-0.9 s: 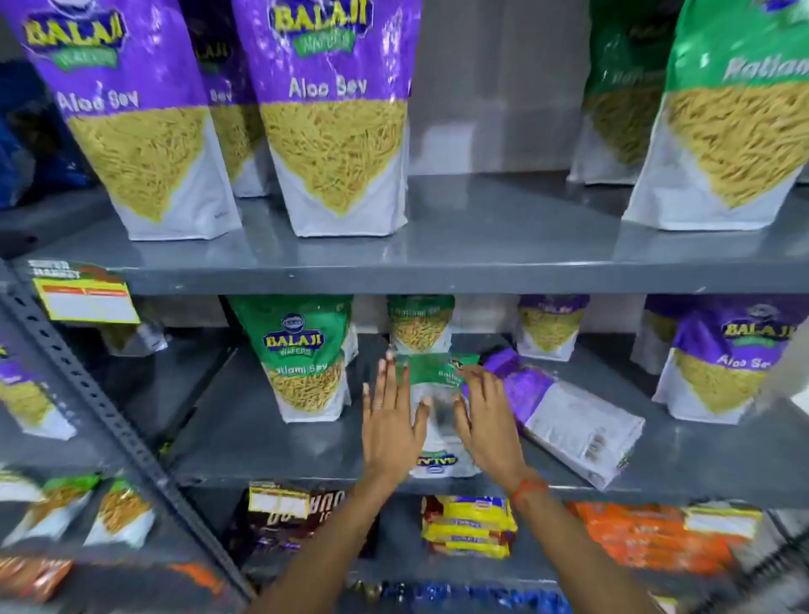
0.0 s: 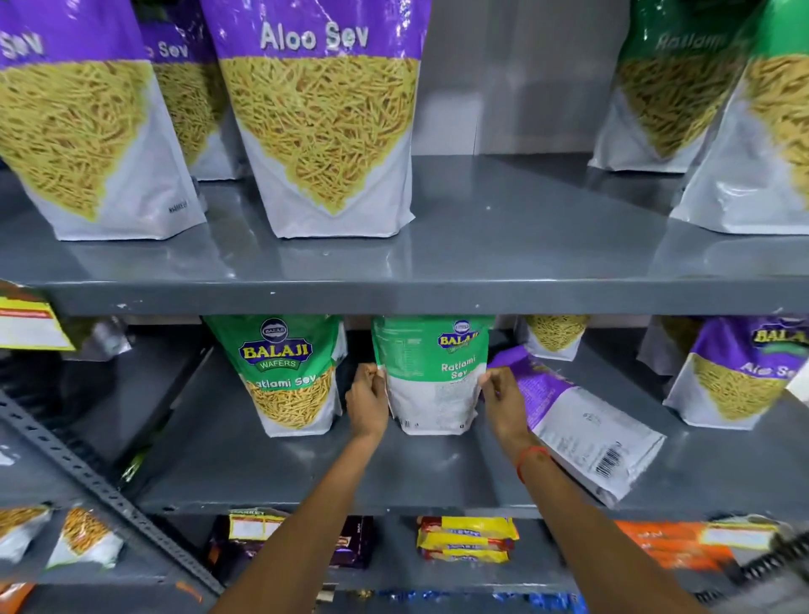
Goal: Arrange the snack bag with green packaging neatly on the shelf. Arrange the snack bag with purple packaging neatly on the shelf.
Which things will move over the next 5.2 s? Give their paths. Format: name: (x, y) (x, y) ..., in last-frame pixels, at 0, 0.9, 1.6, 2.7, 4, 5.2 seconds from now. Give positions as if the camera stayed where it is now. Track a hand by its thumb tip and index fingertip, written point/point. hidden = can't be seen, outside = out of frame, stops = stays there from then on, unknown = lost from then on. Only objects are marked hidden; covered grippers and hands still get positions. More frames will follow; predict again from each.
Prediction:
purple Balaji Aloo Sev bag: (578, 424) (578, 424) (578, 424) (591, 385) (586, 367) (602, 355)
purple Balaji Aloo Sev bag: (746, 368) (746, 368) (746, 368) (746, 368) (746, 368) (726, 382)
left hand: (376, 379)/(377, 377) (424, 405)/(402, 378) (400, 396)/(372, 378) (548, 382)/(565, 385) (569, 400)/(558, 379) (766, 470)/(738, 453)
right hand: (486, 381)/(484, 381) (460, 415)/(468, 379) (455, 430)/(470, 394) (633, 379)/(624, 377) (600, 415)/(618, 391) outside

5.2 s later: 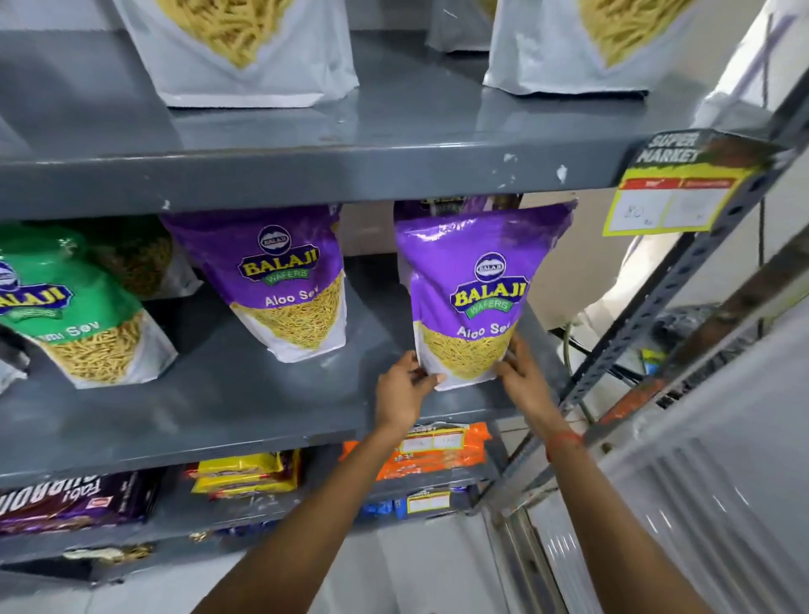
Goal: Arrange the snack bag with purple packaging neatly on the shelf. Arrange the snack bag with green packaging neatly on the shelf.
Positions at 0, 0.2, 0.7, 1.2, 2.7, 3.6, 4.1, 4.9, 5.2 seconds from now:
green Balaji Ratlami Sev bag: (73, 310) (73, 310) (73, 310) (73, 310) (73, 310) (82, 361) (1, 374) stops
purple Balaji Aloo Sev bag: (475, 297) (487, 313) (500, 315) (548, 335) (548, 335) (548, 335) (548, 335) hidden hidden
green Balaji Ratlami Sev bag: (9, 363) (9, 363) (9, 363) (9, 363) (9, 363) (9, 363) (9, 363) (40, 319) (16, 355)
left hand: (442, 379)/(429, 366) (448, 398)/(439, 377) (443, 395)/(417, 355) (275, 356)/(226, 328) (61, 389)/outside (34, 455)/(29, 417) outside outside outside
right hand: (494, 363)/(494, 330) (500, 384)/(504, 349) (520, 388)/(538, 367) (310, 351)/(341, 325) (122, 371)/(169, 337) (111, 426)/(129, 410) outside outside outside

